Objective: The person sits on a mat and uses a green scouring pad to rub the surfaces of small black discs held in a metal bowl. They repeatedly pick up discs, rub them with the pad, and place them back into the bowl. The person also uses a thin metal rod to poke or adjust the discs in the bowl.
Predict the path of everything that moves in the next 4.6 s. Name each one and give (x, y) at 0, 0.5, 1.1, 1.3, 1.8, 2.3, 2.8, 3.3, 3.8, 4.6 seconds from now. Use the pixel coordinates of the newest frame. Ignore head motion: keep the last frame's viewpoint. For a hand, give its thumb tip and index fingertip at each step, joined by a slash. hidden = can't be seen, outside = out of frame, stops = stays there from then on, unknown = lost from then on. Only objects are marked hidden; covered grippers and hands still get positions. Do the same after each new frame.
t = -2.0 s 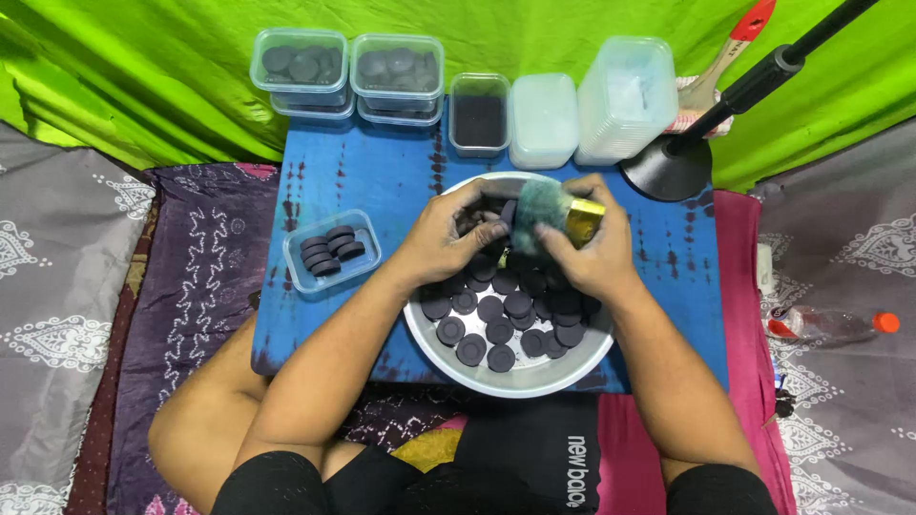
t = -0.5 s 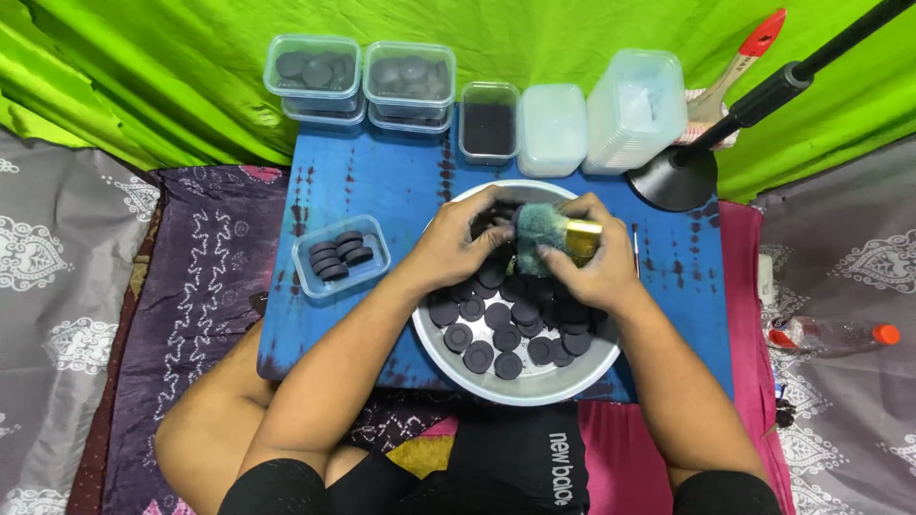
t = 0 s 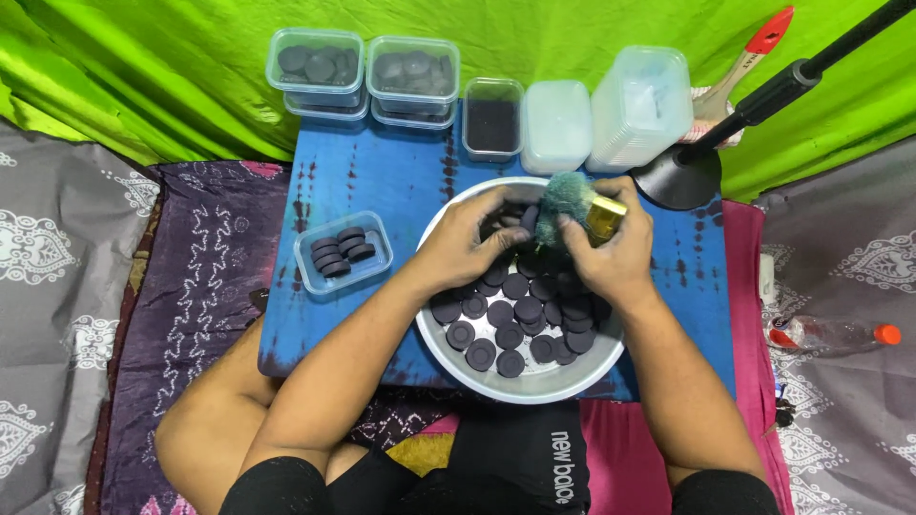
green scouring pad with gold holder: (580, 210) (567, 252) (518, 371) (486, 386) (490, 361) (526, 340) (470, 388) (470, 371) (476, 370) (478, 402)
small black disc: (528, 219) (520, 242) (454, 396) (432, 396) (432, 389) (422, 387) (418, 384) (418, 383) (425, 393) (413, 382)
left hand: (538, 229)/(538, 196) (530, 252)/(527, 214) (462, 408)/(462, 372) (437, 403)/(442, 367) (440, 403)/(438, 368) (405, 399)/(422, 354) (413, 401)/(430, 358) (421, 398)/(425, 361) (421, 407)/(433, 370) (396, 397)/(417, 349)
right hand: (565, 220)/(591, 195) (552, 263)/(585, 233) (486, 389)/(529, 353) (466, 407)/(498, 367) (473, 377)/(506, 340) (493, 361)/(531, 323) (443, 411)/(466, 365) (452, 390)/(474, 347) (466, 380)/(481, 352) (464, 424)/(481, 377)

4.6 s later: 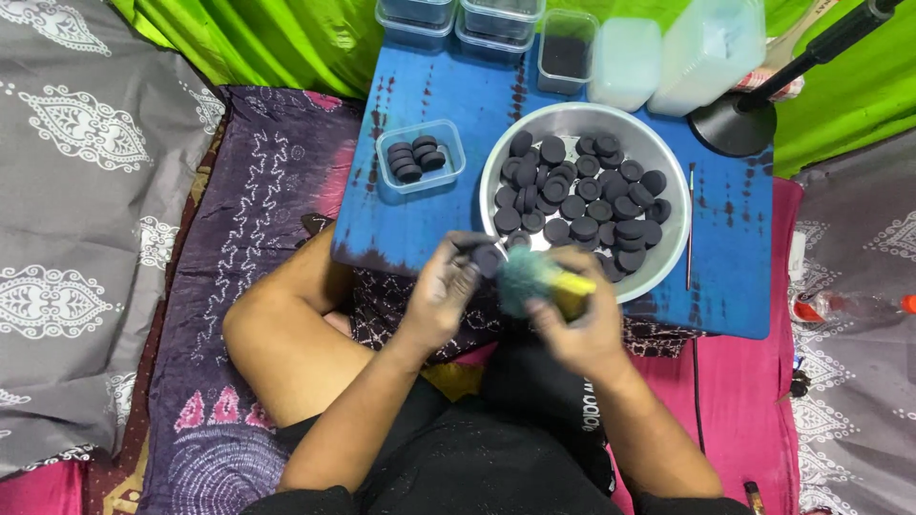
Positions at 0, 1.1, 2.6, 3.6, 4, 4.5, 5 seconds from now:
green scouring pad with gold holder: (542, 285) (524, 276) (526, 284) (514, 295) (514, 301) (539, 295) (542, 311)
small black disc: (487, 259) (482, 272) (487, 273) (477, 263) (472, 274) (486, 290) (491, 303)
left hand: (474, 265)/(489, 235) (490, 271)/(499, 247) (480, 275)/(496, 258) (468, 257)/(488, 243) (473, 270)/(482, 260) (498, 296)/(498, 276) (500, 307)/(502, 290)
right hand: (529, 302)/(547, 264) (517, 291)/(536, 271) (516, 297)/(540, 280) (503, 304)/(521, 285) (504, 313)/(517, 295) (522, 300)/(538, 285) (538, 318)/(552, 303)

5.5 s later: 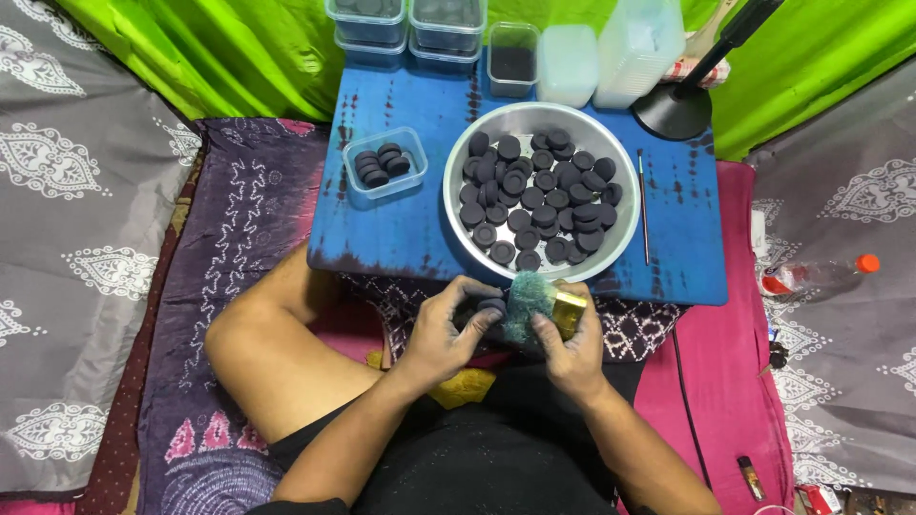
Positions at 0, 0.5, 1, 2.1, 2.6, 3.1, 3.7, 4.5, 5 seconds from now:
green scouring pad with gold holder: (542, 310) (530, 311) (526, 290) (538, 280) (522, 278) (561, 278) (542, 292) (568, 281) (533, 296)
small black disc: (491, 309) (480, 292) (478, 272) (494, 263) (477, 249) (508, 274) (499, 255) (522, 270) (497, 253)
left hand: (500, 311)/(500, 294) (490, 296)/(490, 279) (491, 276)/(494, 259) (505, 272)/(507, 253) (491, 255)/(481, 225) (524, 282)/(523, 263) (512, 265)/(506, 243) (531, 279)/(538, 261) (509, 261)/(506, 237)
right hand: (532, 317)/(550, 302) (516, 322)/(530, 305) (515, 299)/(530, 279) (532, 287)/(545, 273) (509, 287)/(521, 273) (552, 282)/(567, 267) (533, 299)/(545, 283) (564, 283)/(577, 267) (523, 303)/(538, 290)

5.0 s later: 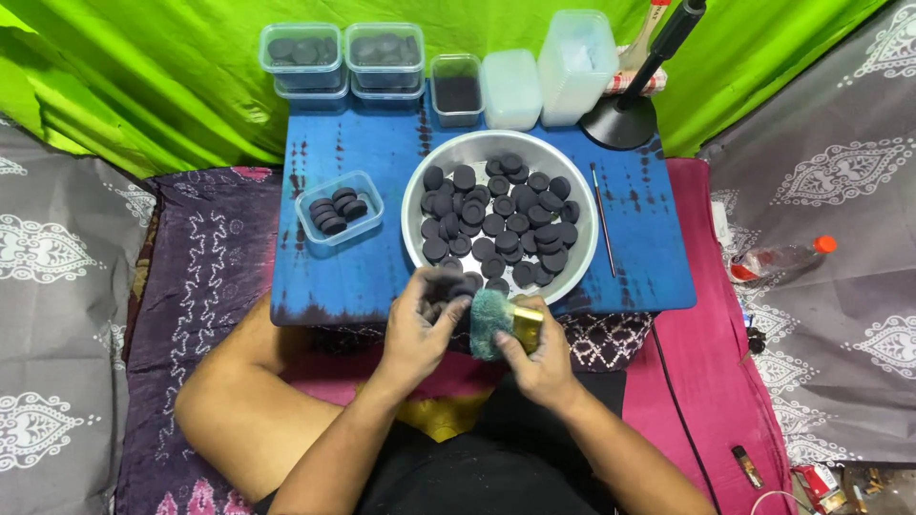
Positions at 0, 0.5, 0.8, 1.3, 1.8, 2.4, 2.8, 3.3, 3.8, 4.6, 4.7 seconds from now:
green scouring pad with gold holder: (502, 326) (531, 309) (524, 316) (521, 313) (519, 326) (521, 322) (516, 331) (535, 299) (554, 114) (534, 153) (534, 148)
small black disc: (459, 290) (476, 311) (471, 310) (470, 304) (471, 303) (471, 302) (463, 296) (483, 290) (502, 104) (489, 138) (491, 140)
left hand: (472, 297)/(467, 273) (486, 316)/(492, 299) (481, 315)/(484, 301) (488, 310)/(488, 290) (486, 309)/(481, 291) (484, 310)/(475, 284) (479, 308)/(470, 279) (501, 304)/(492, 269) (499, 104)/(507, 97) (493, 145)/(493, 128) (493, 148)/(493, 130)
right hand: (493, 334)/(507, 318) (524, 314)/(536, 294) (517, 323)/(529, 304) (513, 322)/(525, 300) (510, 335)/(521, 318) (512, 328)/(523, 310) (503, 337)/(514, 319) (527, 308)/(540, 289) (545, 121)/(562, 99) (524, 161)/(538, 141) (527, 154)/(544, 136)

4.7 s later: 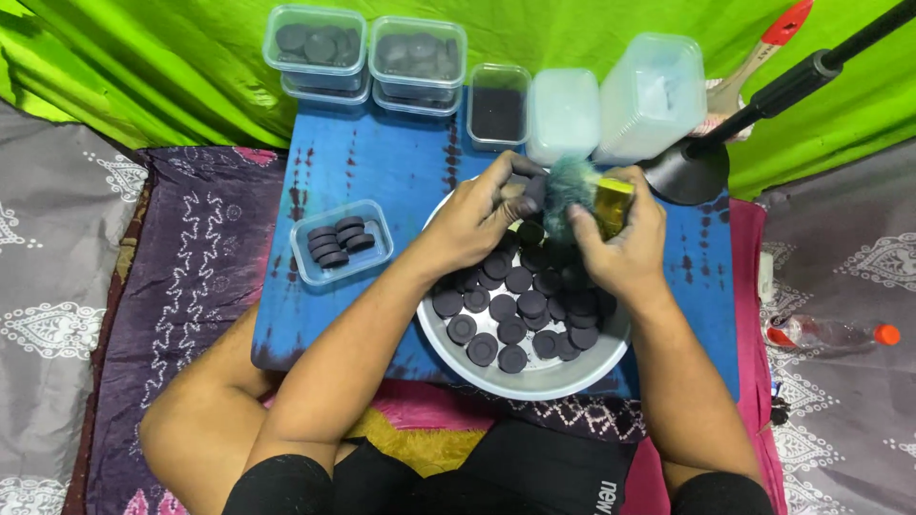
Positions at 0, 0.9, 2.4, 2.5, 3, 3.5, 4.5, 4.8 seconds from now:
green scouring pad with gold holder: (585, 202) (577, 221) (586, 212) (592, 198) (585, 220) (583, 217) (588, 223) (589, 225)
left hand: (536, 202)/(539, 175) (539, 201)/(540, 175) (548, 207)/(545, 180) (545, 206)/(544, 181) (549, 217)/(548, 188) (544, 206)/(544, 180) (553, 219)/(549, 193) (553, 223)/(549, 193)
right hand: (575, 209)/(599, 189) (568, 225)/(584, 209) (581, 220)/(592, 204) (584, 205)/(602, 188) (577, 225)/(591, 208) (578, 221)/(591, 207) (576, 229)/(599, 216) (579, 233)/(600, 220)

